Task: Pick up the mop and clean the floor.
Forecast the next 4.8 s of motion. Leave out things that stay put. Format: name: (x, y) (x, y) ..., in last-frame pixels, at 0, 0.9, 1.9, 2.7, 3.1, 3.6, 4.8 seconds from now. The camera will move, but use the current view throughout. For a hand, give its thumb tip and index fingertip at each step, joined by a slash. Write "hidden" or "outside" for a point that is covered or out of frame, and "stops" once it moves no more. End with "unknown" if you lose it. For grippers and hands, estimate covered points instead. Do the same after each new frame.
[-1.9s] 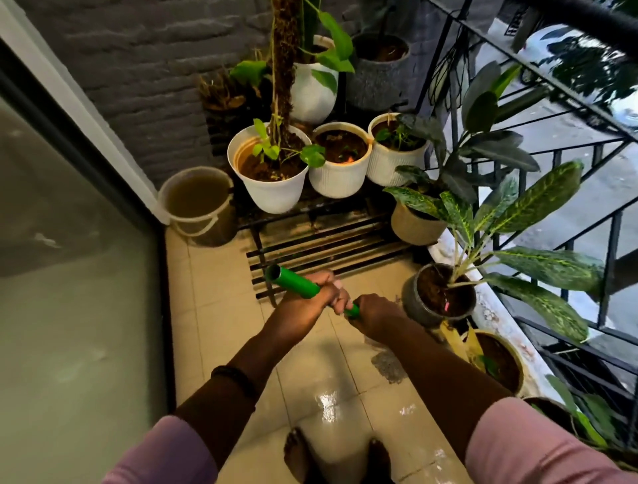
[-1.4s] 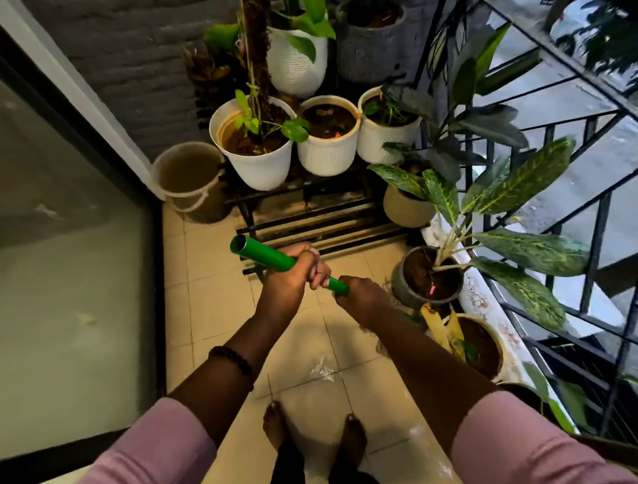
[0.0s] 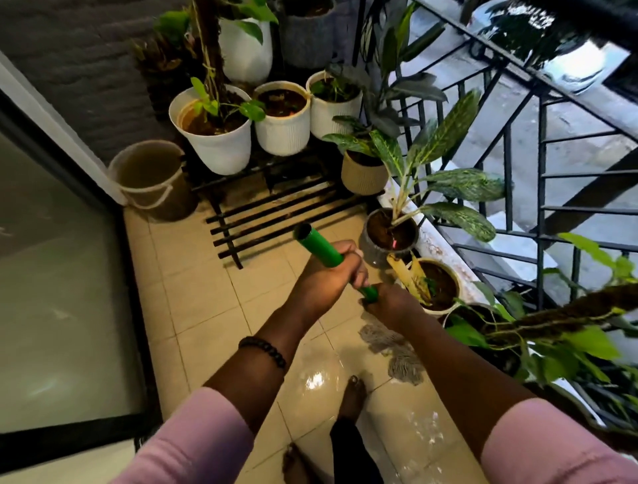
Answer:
green-handled string mop: (369, 293) (292, 327) (443, 444) outside outside outside outside
left hand: (356, 252)/(360, 271) (263, 260)/(262, 290) (426, 434)/(437, 465) outside outside outside outside
right hand: (361, 301)/(369, 299) (291, 331)/(301, 324) (427, 430)/(425, 421) outside outside outside outside

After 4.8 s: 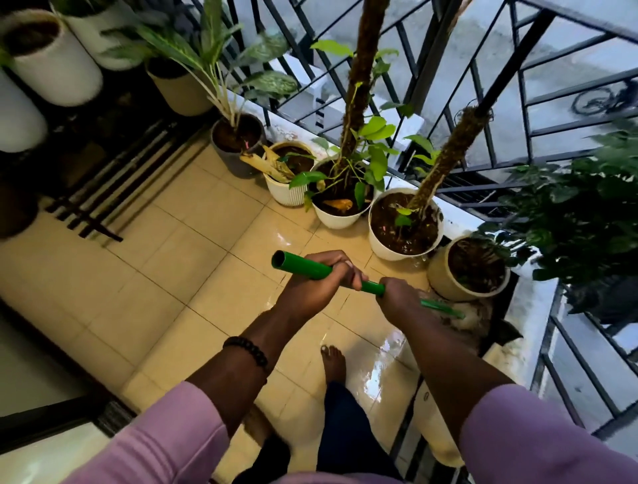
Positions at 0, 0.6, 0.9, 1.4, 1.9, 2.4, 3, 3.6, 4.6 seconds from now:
green-handled string mop: (375, 288) (245, 331) (244, 374) (263, 425) (246, 476) (194, 462) (103, 423) outside outside
left hand: (346, 263)/(355, 282) (182, 296)/(184, 323) (179, 344)/(179, 371) (202, 404)/(199, 434) (212, 419)/(202, 454) (147, 407)/(133, 436) (37, 350)/(24, 380) outside outside
right hand: (380, 292)/(380, 294) (261, 328)/(267, 322) (268, 367)/(270, 361) (282, 411)/(288, 402) (255, 466)/(267, 454) (213, 452)/(228, 442) (125, 413)/(150, 403) outside outside

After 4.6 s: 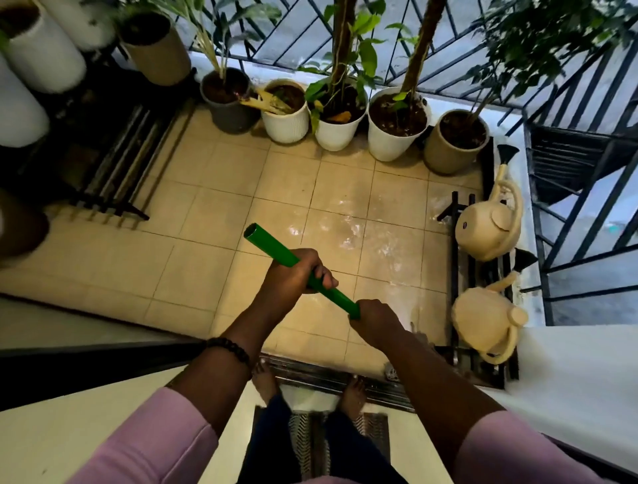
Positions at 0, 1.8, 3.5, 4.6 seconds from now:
green-handled string mop: (348, 305) (286, 217) (159, 111) (304, 174)
left hand: (314, 262)/(320, 275) (291, 164)/(288, 186) (133, 40)/(137, 57) (285, 89)/(296, 99)
right hand: (349, 316)/(353, 316) (288, 221)/(293, 230) (173, 138)/(182, 143) (306, 206)/(314, 206)

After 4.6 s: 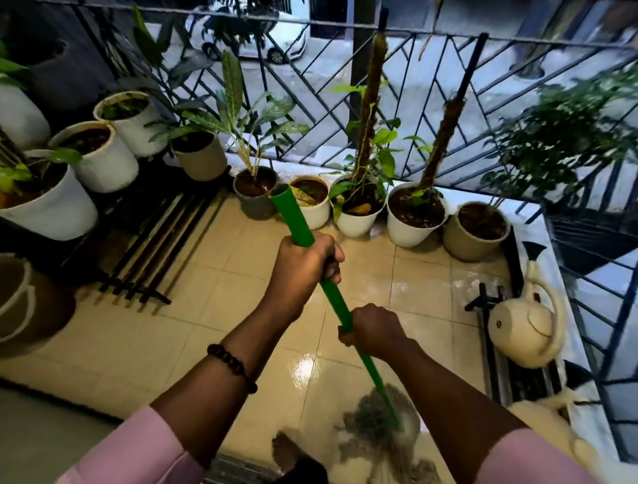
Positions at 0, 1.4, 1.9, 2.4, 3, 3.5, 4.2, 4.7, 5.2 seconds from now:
green-handled string mop: (342, 313) (235, 219) (208, 224) (178, 192) (55, 194) outside outside outside outside
left hand: (329, 248)/(340, 259) (212, 155)/(221, 172) (175, 167)/(178, 173) (133, 149)/(140, 151) outside/(6, 133) outside outside outside outside
right hand: (339, 335)/(348, 333) (242, 244)/(251, 245) (223, 252)/(229, 251) (199, 219)/(201, 217) (81, 229)/(89, 228) outside outside outside outside

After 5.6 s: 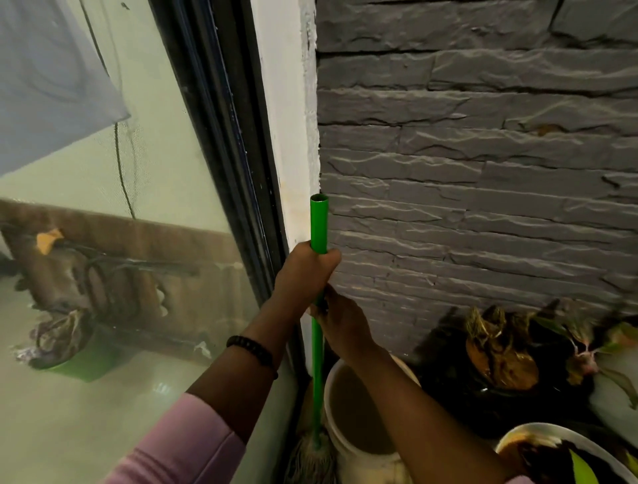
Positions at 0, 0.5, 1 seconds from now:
green-handled string mop: (317, 334) (296, 311) (295, 293)
left hand: (335, 255)/(328, 266) (294, 239)/(278, 209) (289, 234)/(286, 201)
right hand: (306, 303)/(315, 295) (282, 272)/(289, 267) (286, 255)/(289, 251)

